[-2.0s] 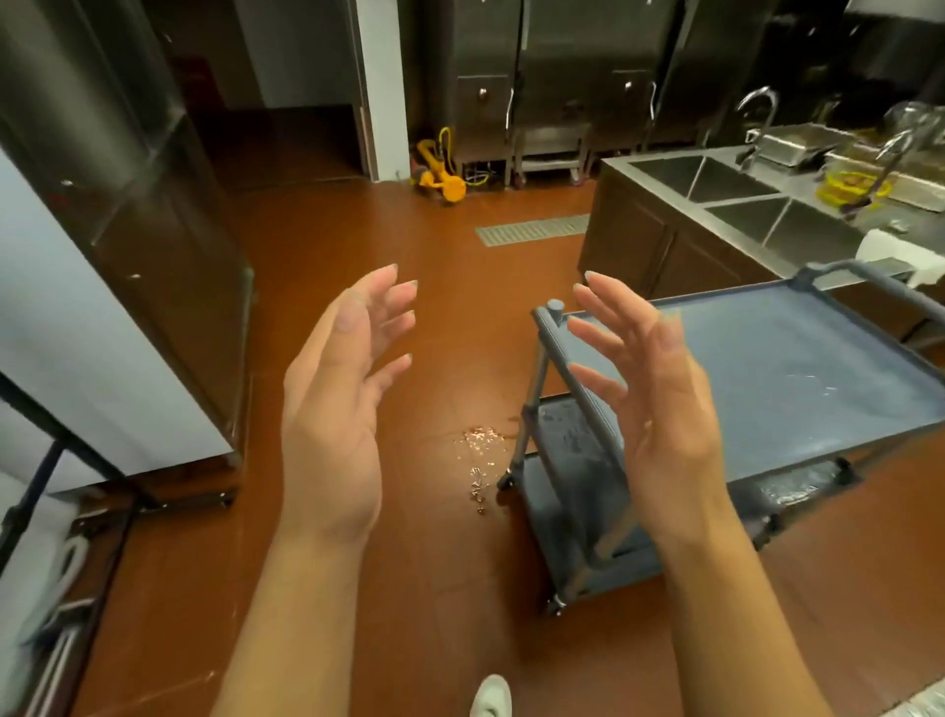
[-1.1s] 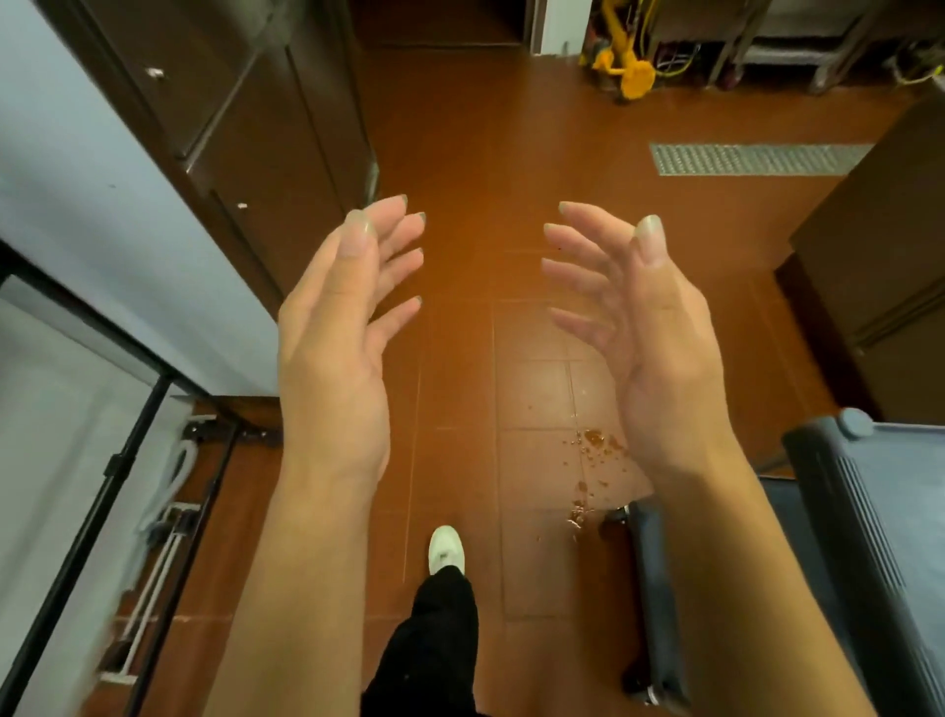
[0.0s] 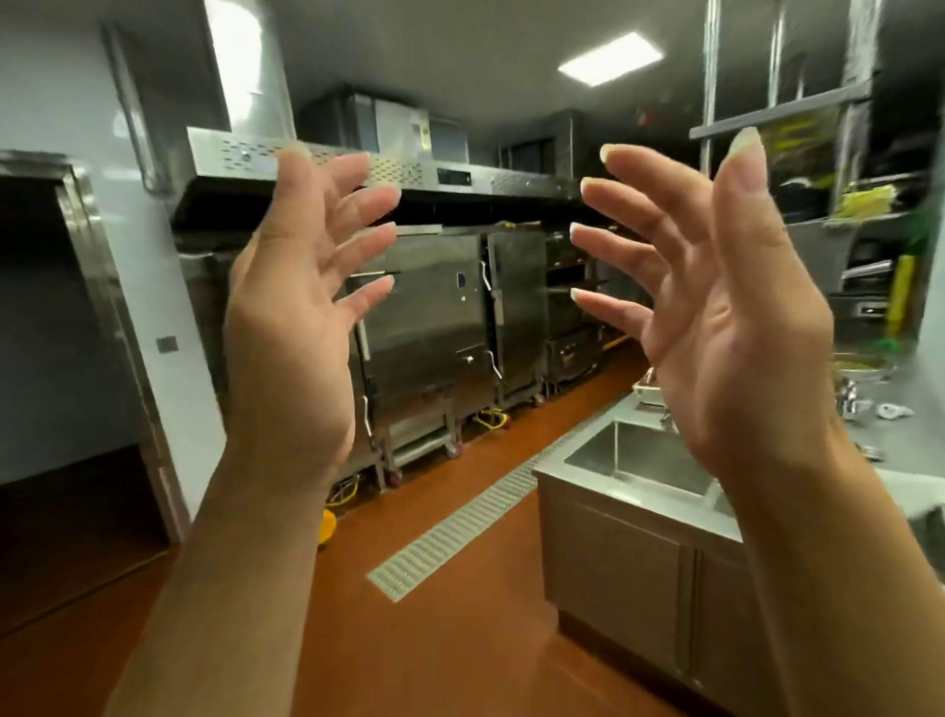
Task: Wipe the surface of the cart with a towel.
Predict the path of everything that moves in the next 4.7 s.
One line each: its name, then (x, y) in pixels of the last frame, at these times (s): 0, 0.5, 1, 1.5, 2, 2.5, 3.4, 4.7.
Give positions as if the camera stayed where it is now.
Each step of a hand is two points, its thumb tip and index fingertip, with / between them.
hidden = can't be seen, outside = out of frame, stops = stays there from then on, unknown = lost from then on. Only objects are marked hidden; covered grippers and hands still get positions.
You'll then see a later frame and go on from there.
white towel with black loop: (916, 492) (916, 492) (916, 492) (916, 492) (916, 492) (916, 492) outside outside
left hand: (281, 190)/(371, 169) (569, 204)/(608, 184) (685, 231)/(728, 221) (794, 251)/(832, 247) (832, 270)/(864, 272) (865, 268)/(893, 270) (940, 448)/(935, 450) outside
right hand: (736, 184)/(612, 160) (795, 195)/(752, 179) (815, 236)/(817, 221) (889, 257)/(897, 250) (912, 283)/(905, 281) (921, 277)/(921, 277) outside outside

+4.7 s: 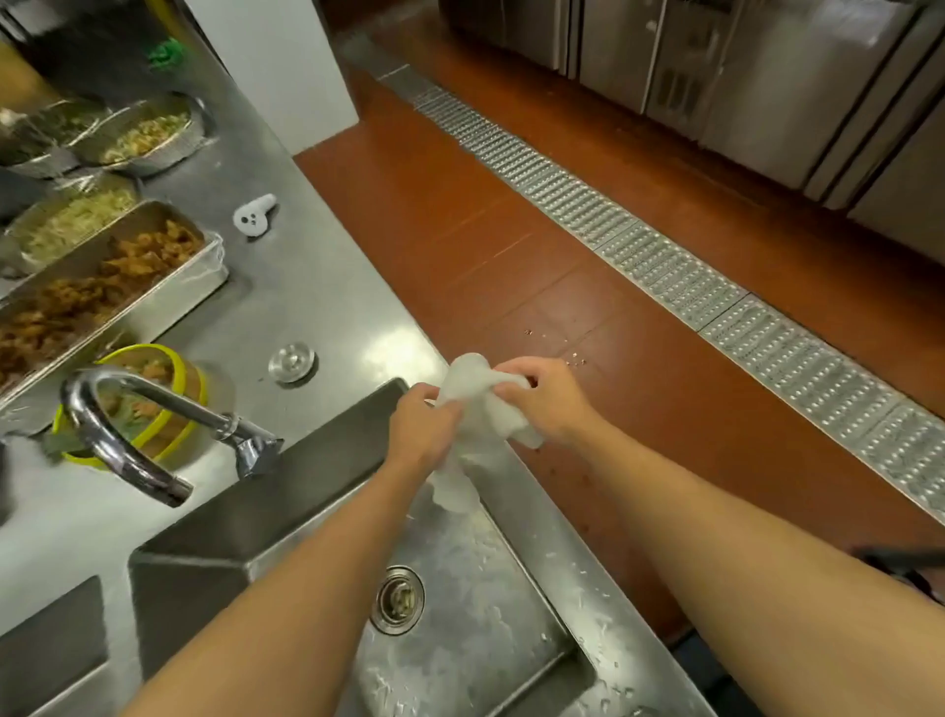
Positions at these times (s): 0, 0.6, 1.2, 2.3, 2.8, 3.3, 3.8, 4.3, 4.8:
white towel with black loop: (477, 414) outside hidden outside outside outside outside outside outside

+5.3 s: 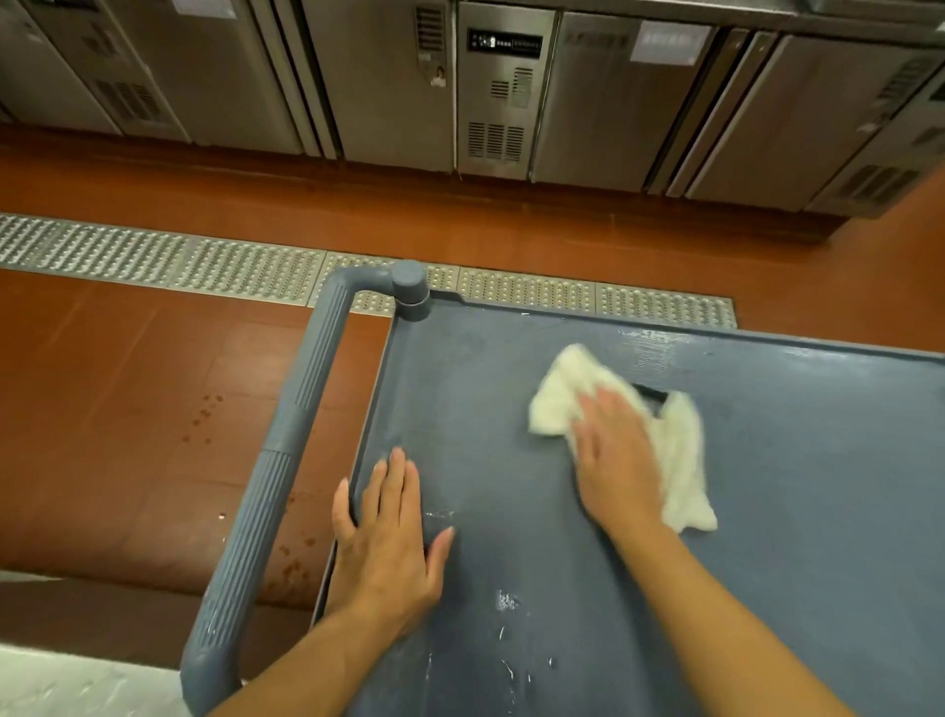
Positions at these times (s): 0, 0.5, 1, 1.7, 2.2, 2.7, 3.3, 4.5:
white towel with black loop: (628, 436) (641, 389) (597, 369) (505, 388) (497, 420) (532, 628) (480, 527) (489, 611)
left hand: (439, 529)/(400, 477) (441, 535)/(401, 479) (441, 533)/(403, 475) (440, 526)/(412, 474) (350, 441)/(329, 415) (371, 441)/(348, 421) (340, 431)/(356, 441) (347, 433)/(359, 460)
right hand: (583, 421)/(583, 394) (575, 335)/(576, 335) (548, 335)/(547, 335) (424, 380)/(416, 373) (414, 421)/(401, 405) (471, 707)/(443, 692) (380, 557)/(366, 532) (448, 697)/(409, 684)

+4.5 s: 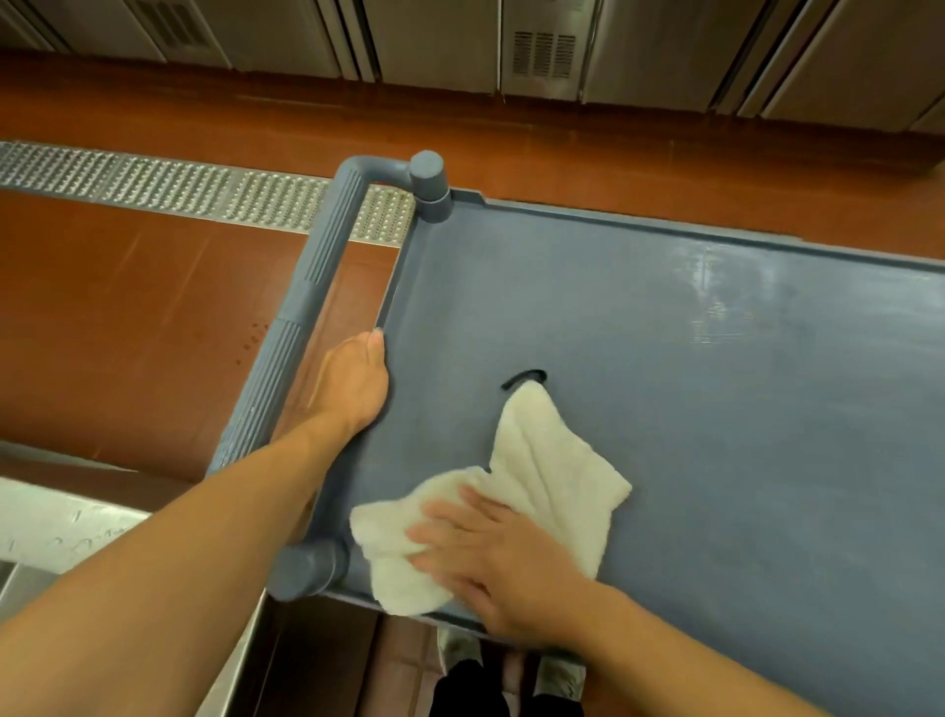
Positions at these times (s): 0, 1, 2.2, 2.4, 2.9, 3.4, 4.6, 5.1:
white towel with black loop: (495, 503) (576, 503) (692, 553) (845, 469) (706, 553) outside outside outside
left hand: (366, 334)/(378, 362) (586, 372)/(564, 319) (558, 372)/(548, 327) (568, 376)/(558, 326) (554, 369)/(553, 324) (704, 390)/(661, 350) (888, 461)/(820, 396) outside
right hand: (451, 569)/(417, 557) (544, 547)/(519, 517) (650, 629)/(607, 588) (796, 484)/(762, 441) (696, 628)/(655, 612) outside outside outside

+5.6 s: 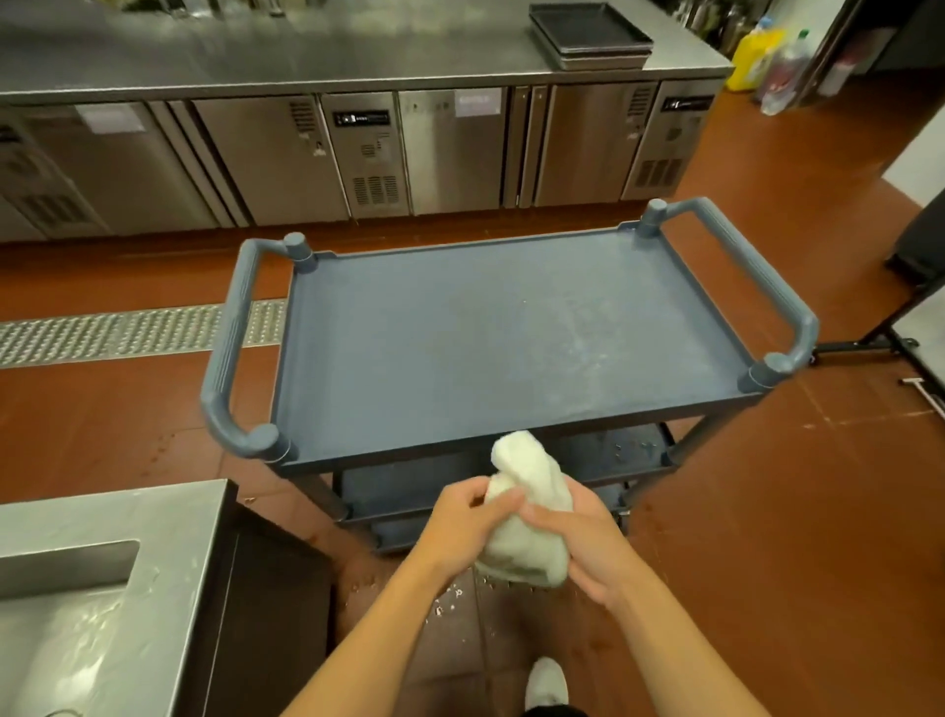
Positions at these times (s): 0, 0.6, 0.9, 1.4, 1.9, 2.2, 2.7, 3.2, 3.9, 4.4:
white towel with black loop: (524, 512) (511, 527) (521, 363) (514, 353) (497, 386) (485, 423) (472, 536) (466, 537) (430, 461) (428, 452)
left hand: (524, 486)/(515, 510) (471, 500)/(477, 510) (470, 307)/(465, 314) (476, 391)/(438, 369) (465, 402)/(427, 360) (453, 429)/(451, 400) (451, 573)/(445, 569) (443, 559)/(439, 550) (387, 445)/(371, 439) (385, 449)/(359, 430)
right hand: (519, 505)/(521, 476) (539, 505)/(526, 511) (568, 288)/(549, 297) (490, 332)/(512, 298) (482, 342)/(470, 364) (504, 371)/(460, 388) (502, 490)/(466, 493) (496, 494)/(463, 493) (466, 412)/(470, 413) (429, 461)/(424, 432)

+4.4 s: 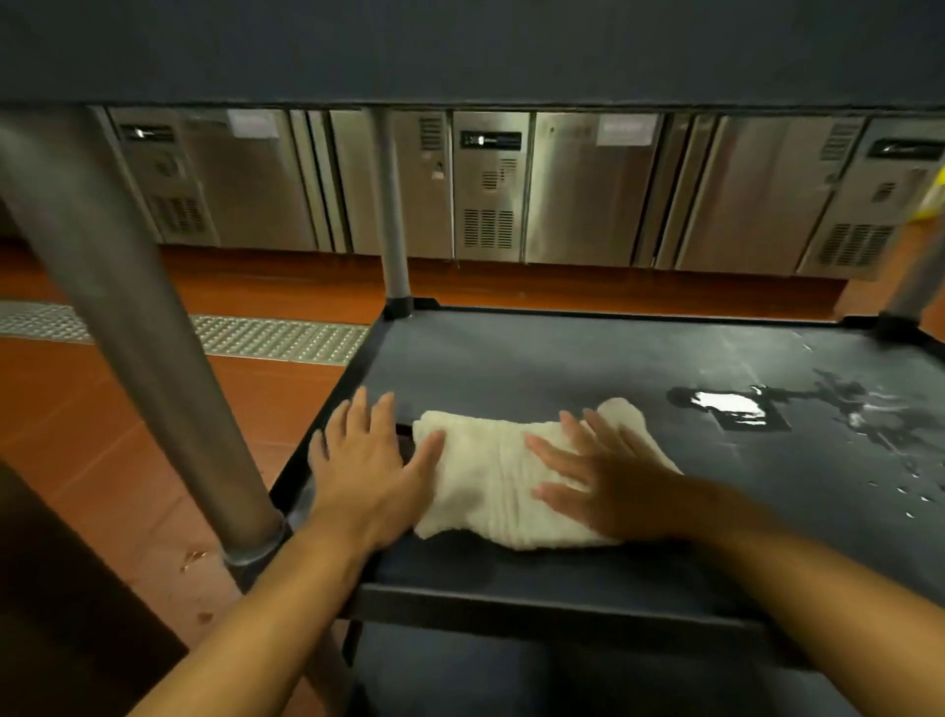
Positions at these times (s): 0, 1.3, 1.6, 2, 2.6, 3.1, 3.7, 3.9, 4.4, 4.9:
white towel with black loop: (532, 476) (476, 347) (443, 394) (550, 391) (473, 340) (449, 493) (516, 544) (525, 543) (752, 534) (829, 554)
left hand: (438, 422)/(390, 384) (362, 373)/(321, 384) (336, 359)/(329, 385) (336, 376)/(309, 383) (331, 371)/(335, 392) (289, 350)/(321, 390) (388, 397)/(337, 427) (441, 421)/(390, 391) (440, 441)/(379, 410) (693, 454)/(620, 415)
right hand: (536, 489)/(527, 433) (414, 326)/(400, 329) (374, 402)/(356, 402) (507, 382)/(491, 368) (411, 327)/(403, 317) (370, 514)/(345, 511) (492, 598)/(444, 594) (475, 593)/(442, 593) (693, 547)/(651, 502) (758, 559)/(716, 494)

